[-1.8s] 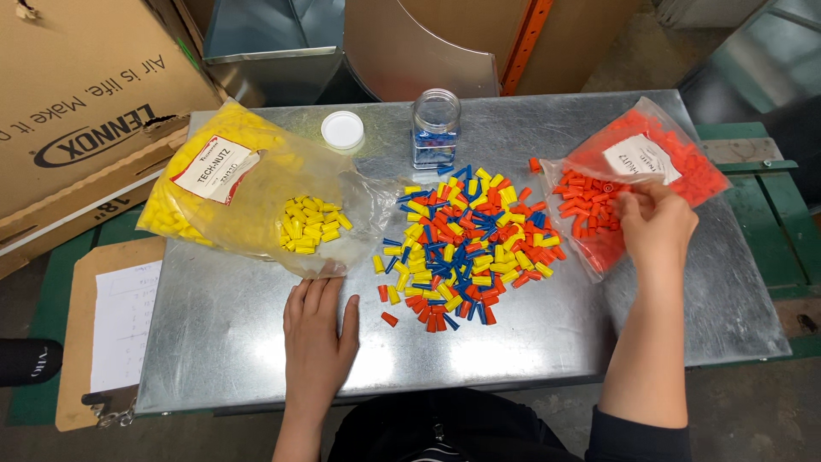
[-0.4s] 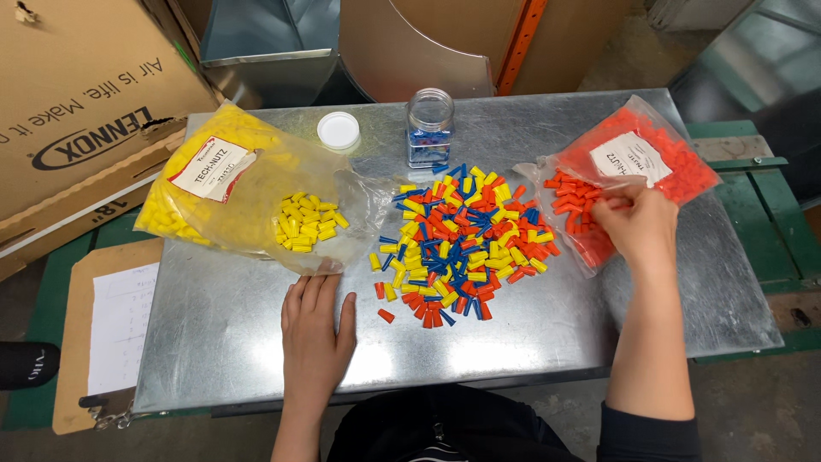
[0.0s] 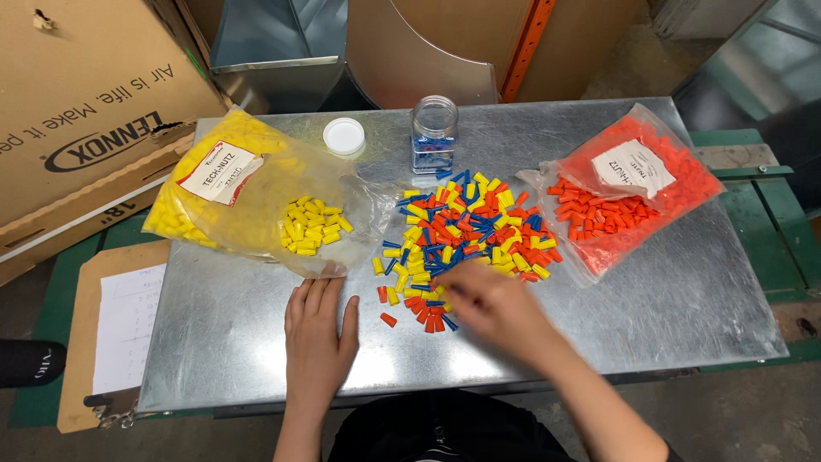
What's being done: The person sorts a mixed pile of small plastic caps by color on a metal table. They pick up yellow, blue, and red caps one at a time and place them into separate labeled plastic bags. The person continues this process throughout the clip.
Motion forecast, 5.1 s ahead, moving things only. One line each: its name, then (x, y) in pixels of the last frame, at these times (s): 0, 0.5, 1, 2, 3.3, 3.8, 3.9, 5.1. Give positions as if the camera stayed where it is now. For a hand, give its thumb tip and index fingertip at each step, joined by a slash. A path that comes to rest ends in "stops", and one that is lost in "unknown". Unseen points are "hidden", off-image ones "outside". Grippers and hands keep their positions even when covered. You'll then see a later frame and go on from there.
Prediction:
red cap: (387, 320) (475, 263) (556, 211) hidden hidden hidden hidden hidden
blue plastic anchor: (532, 210) (532, 210) (532, 210) (532, 210) (532, 210) (530, 215) (530, 216) (461, 126)
right hand: (459, 286)/(444, 273) (394, 321)/(391, 323) (559, 218)/(556, 206) (497, 312)/(500, 295) (540, 237)/(536, 230) (528, 227)/(525, 206) (528, 225)/(527, 212) (467, 129)/(459, 125)

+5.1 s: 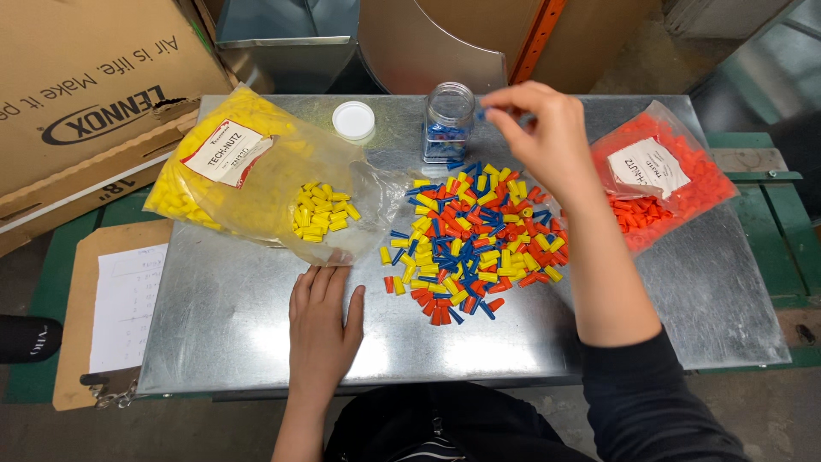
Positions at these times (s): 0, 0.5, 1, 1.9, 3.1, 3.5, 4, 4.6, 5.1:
blue plastic anchor: (470, 168) (469, 167) (486, 129) hidden hidden hidden hidden hidden hidden
right hand: (487, 118)/(478, 113) (478, 167)/(476, 155) (491, 148)/(491, 144) (476, 172)/(486, 173) (445, 163)/(469, 144) (465, 171)/(467, 154) (470, 176)/(467, 171) (453, 107)/(463, 97) (446, 184)/(447, 177)

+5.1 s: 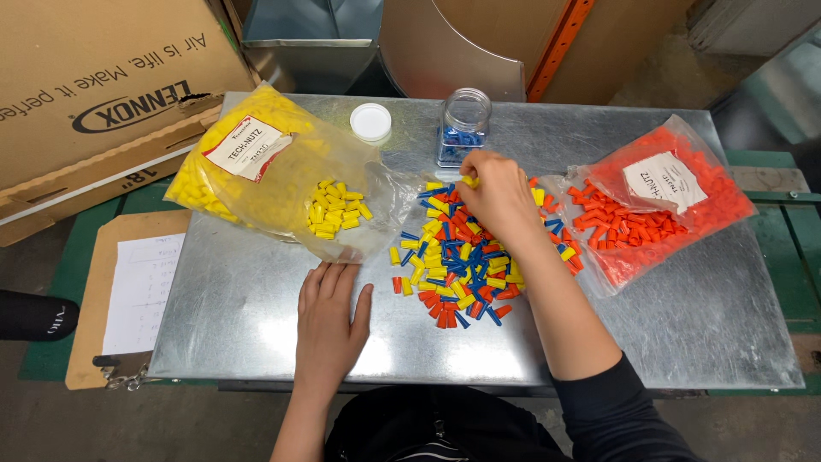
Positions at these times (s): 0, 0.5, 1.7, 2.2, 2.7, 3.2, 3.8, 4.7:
right hand: (460, 188)/(462, 182) (364, 206)/(361, 194) (400, 230)/(400, 230) (460, 181)/(447, 176) (473, 179)/(463, 171) (419, 206)/(413, 195) (447, 181)/(437, 171) (403, 216)/(397, 210)

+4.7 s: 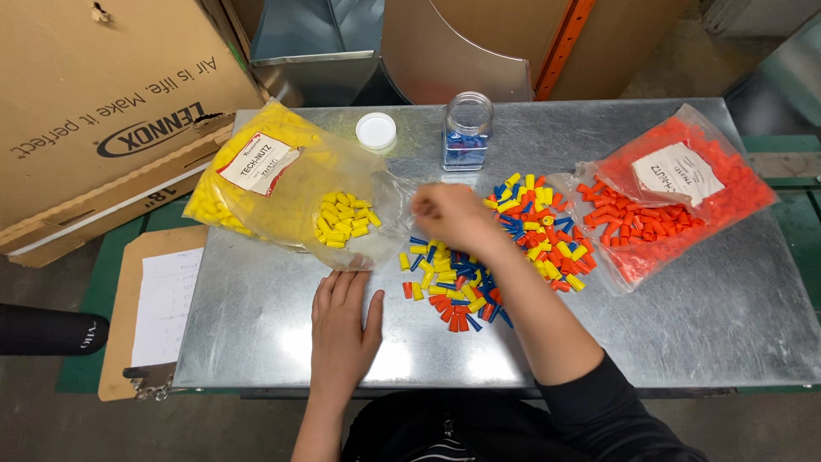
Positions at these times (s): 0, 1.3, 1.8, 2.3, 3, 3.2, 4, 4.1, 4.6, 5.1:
blue plastic anchor: hidden hidden (426, 212) (426, 212) (426, 212) (426, 212) (426, 212) (426, 212) (434, 206) (443, 206)
right hand: (410, 223)/(404, 217) (429, 210)/(432, 214) (471, 191)/(462, 194) (470, 197)/(470, 198) (446, 184)/(443, 180) (437, 202)/(448, 193) (444, 166)/(439, 171) (429, 201)/(433, 201) (436, 208)/(435, 206) (447, 211)/(444, 206)

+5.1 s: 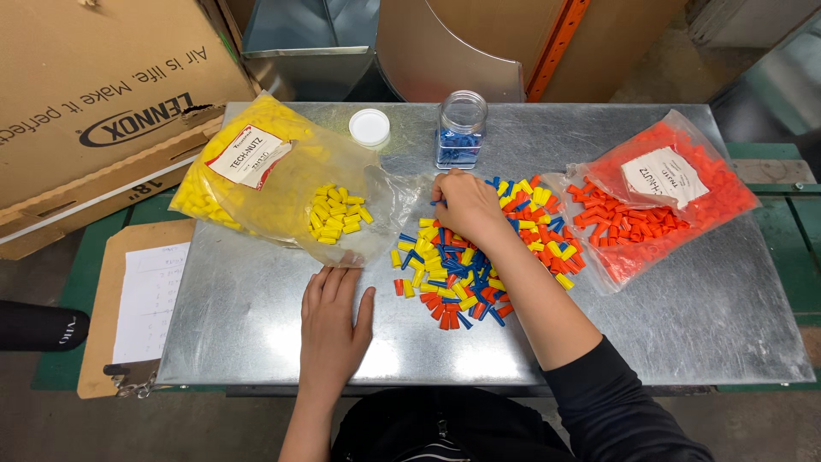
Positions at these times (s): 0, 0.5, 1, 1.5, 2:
blue plastic anchor: (436, 203) (467, 113) hidden hidden hidden
right hand: (441, 208)/(438, 203) (469, 110)/(465, 93) (447, 203)/(459, 199) (465, 209)/(465, 205) (649, 215)/(656, 196)

